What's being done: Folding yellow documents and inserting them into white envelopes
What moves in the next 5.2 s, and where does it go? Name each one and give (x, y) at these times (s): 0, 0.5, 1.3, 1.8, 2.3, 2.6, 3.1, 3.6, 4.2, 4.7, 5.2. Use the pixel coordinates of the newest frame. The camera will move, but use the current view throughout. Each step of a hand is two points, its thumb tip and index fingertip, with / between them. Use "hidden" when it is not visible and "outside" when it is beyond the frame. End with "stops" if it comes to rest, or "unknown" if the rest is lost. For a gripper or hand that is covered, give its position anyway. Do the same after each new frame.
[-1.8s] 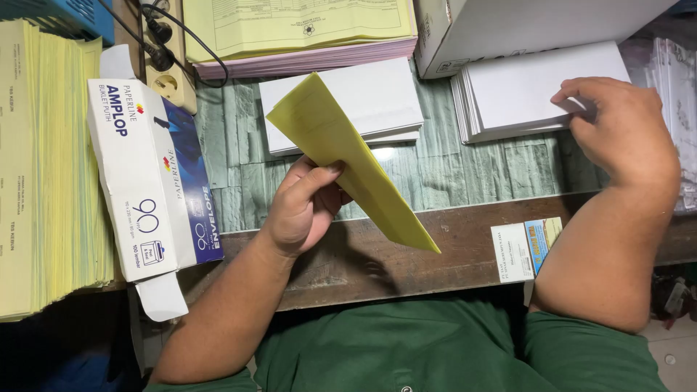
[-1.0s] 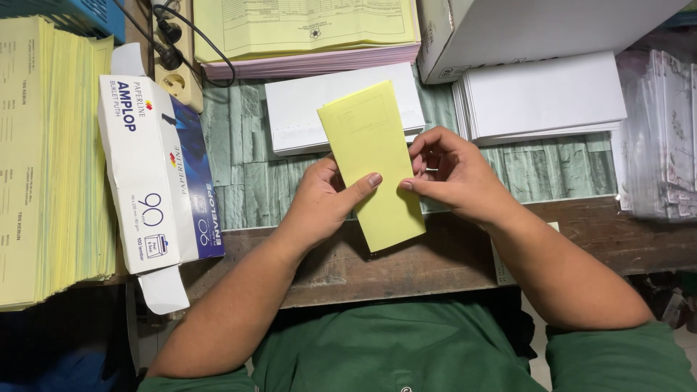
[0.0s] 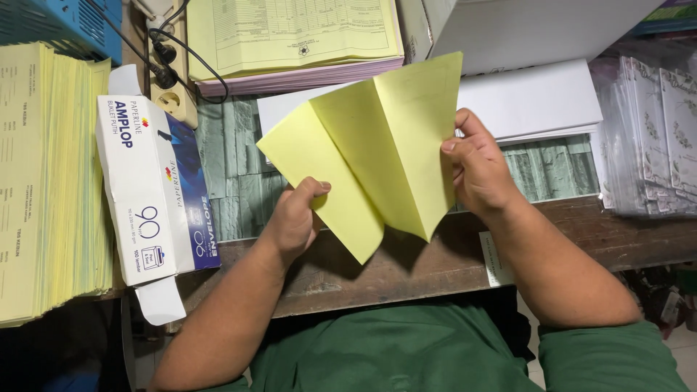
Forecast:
yellow paper document: (368, 158) (404, 167) (382, 228) (380, 230) stops
left hand: (321, 190)/(333, 187) (327, 228)/(290, 140) (378, 251)/(350, 194) (380, 263)/(348, 208) (383, 266)/(338, 206) (382, 266)/(338, 206) (379, 268)/(336, 209) (373, 270)/(334, 208) (377, 273)/(333, 210) (405, 254)/(370, 185) (363, 255)/(323, 190)
right hand: (451, 147)/(450, 136) (530, 151)/(538, 117) (410, 235)/(414, 183) (384, 252)/(395, 196) (386, 254)/(407, 192) (396, 252)/(421, 189) (401, 256)/(427, 193) (346, 242)/(343, 187) (404, 231)/(424, 173) stops

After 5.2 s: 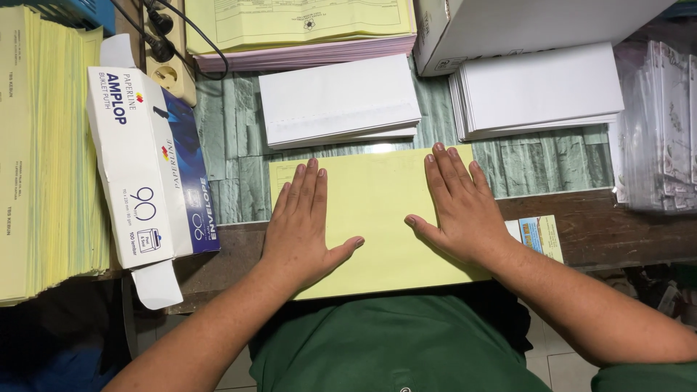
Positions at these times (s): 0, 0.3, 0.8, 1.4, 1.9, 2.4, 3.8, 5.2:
left hand: (362, 242)/(324, 174) (363, 242)/(323, 174) (363, 241)/(323, 174) (393, 275)/(360, 203) (393, 275)/(360, 204) (397, 277)/(353, 202) (381, 257)/(343, 195) (395, 226)/(379, 226)
right hand: (406, 218)/(428, 161) (371, 240)/(376, 184) (389, 253)/(399, 194) (391, 253)/(402, 194) (391, 253)/(400, 194) (391, 254)/(401, 194) (412, 293)/(384, 253) unknown

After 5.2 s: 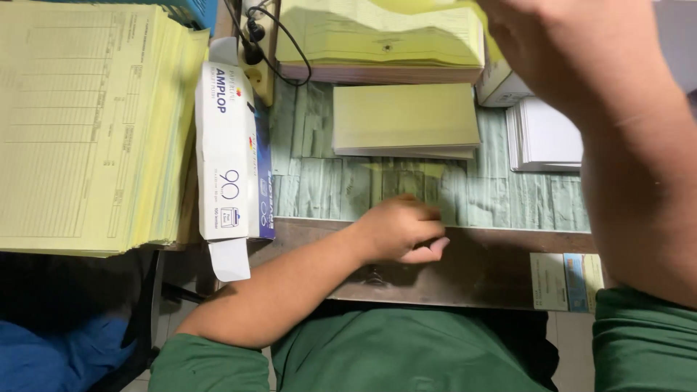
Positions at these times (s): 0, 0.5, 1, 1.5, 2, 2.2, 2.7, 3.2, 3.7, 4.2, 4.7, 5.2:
yellow paper document: hidden (374, 26) (376, 28) (378, 22) (377, 23) (374, 25) (374, 24) (384, 44) stops
yellow paper document: hidden hidden hidden hidden hidden hidden hidden hidden hidden (470, 187) (455, 201) (436, 188)
white envelope: (405, 115) (405, 115) (405, 115) (405, 115) (405, 115) (405, 115) (405, 115) (407, 121) (438, 144) (446, 210) (442, 209) (441, 188)
left hand: (443, 242)/(427, 240) (439, 238)/(424, 238) (439, 238)/(424, 238) (438, 237)/(424, 237) (437, 237)/(423, 238) (437, 238)/(425, 238) (437, 235)/(422, 237) (436, 227)/(422, 232) (400, 203)/(394, 208) (427, 225)/(418, 144) (427, 226)/(421, 143) (414, 199)/(412, 134)

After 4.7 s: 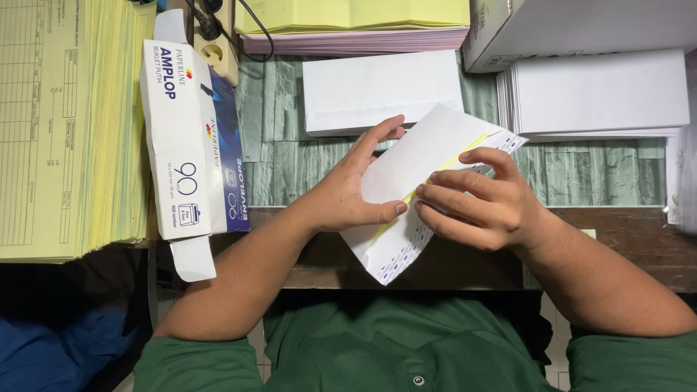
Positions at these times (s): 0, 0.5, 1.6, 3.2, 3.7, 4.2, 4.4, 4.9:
yellow paper document: (436, 182) (414, 170) (479, 191) (400, 145) (403, 147) stops
white envelope: (425, 191) (421, 167) (419, 157) hidden (614, 87) (590, 90) (592, 91) (603, 92)
left hand: (407, 210)/(400, 119) (388, 183)/(388, 108) (402, 196)/(394, 133) (387, 153)/(399, 170) (386, 164)/(405, 156) (388, 166)/(407, 160) (389, 167)/(408, 163) (390, 169)/(408, 167)
right hand: (418, 208)/(423, 212) (429, 244)/(435, 196) (542, 234)/(532, 184) unknown

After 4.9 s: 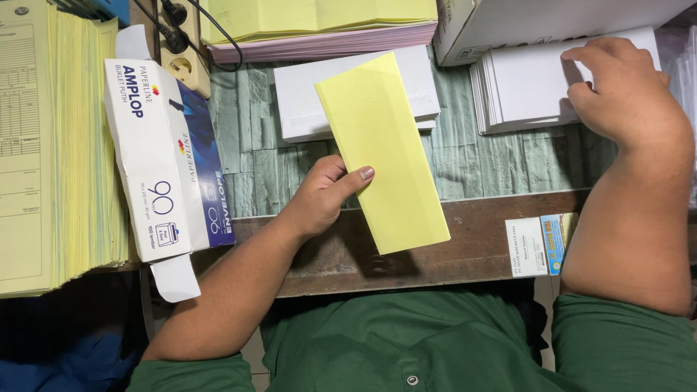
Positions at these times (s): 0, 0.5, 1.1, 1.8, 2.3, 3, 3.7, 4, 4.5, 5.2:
yellow paper document: (382, 152) (382, 155) (384, 156) (388, 157) (459, 210) (467, 207) stops
white envelope: (574, 76) (571, 77) (571, 75) (568, 77) (563, 76) (563, 79) (562, 78) (558, 77) stops
stack of white envelopes: (563, 87) (562, 87) (564, 87) (562, 87) (569, 85) (582, 82) (571, 79) (567, 79) (564, 80) (556, 82)
left hand: (369, 171)/(388, 167) (369, 172)/(388, 168) (371, 172)/(391, 166) (375, 174)/(392, 167) (470, 189)/(438, 167) (533, 110)/(480, 69) (542, 113)/(479, 75) (550, 115)/(487, 76) (544, 106)/(483, 79) (551, 110)/(485, 78)
right hand: (586, 91)/(565, 60) (592, 54)/(657, 25) (592, 53)/(644, 35) (607, 44)/(647, 34) (625, 40)/(655, 36) (637, 37)/(658, 39) (623, 37)/(662, 21) (611, 39)/(652, 18) (609, 40)/(646, 25) (601, 43)/(644, 23)

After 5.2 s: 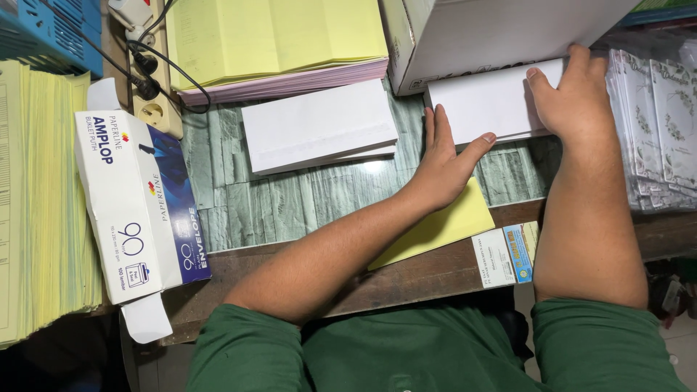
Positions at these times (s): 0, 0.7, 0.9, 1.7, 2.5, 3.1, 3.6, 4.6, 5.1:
yellow paper document: (429, 225) (429, 225) (429, 225) (404, 232) (377, 209) (411, 222) (374, 231) (372, 234) (368, 237)
left hand: (489, 133)/(435, 106) (493, 134)/(435, 105) (504, 147)/(441, 96) (381, 271)/(394, 218) (327, 195)/(317, 158) (293, 240)/(319, 203) (330, 294)/(333, 302) (386, 284)/(337, 217) (373, 270)/(333, 208)
right hand: (535, 69)/(570, 50) (532, 72)/(559, 59) (539, 64)/(563, 49) (406, 239)/(401, 209) (434, 181)/(412, 172) (585, 193)/(583, 177) (487, 207)/(473, 207) (378, 262)/(398, 198) (380, 259)/(391, 198)

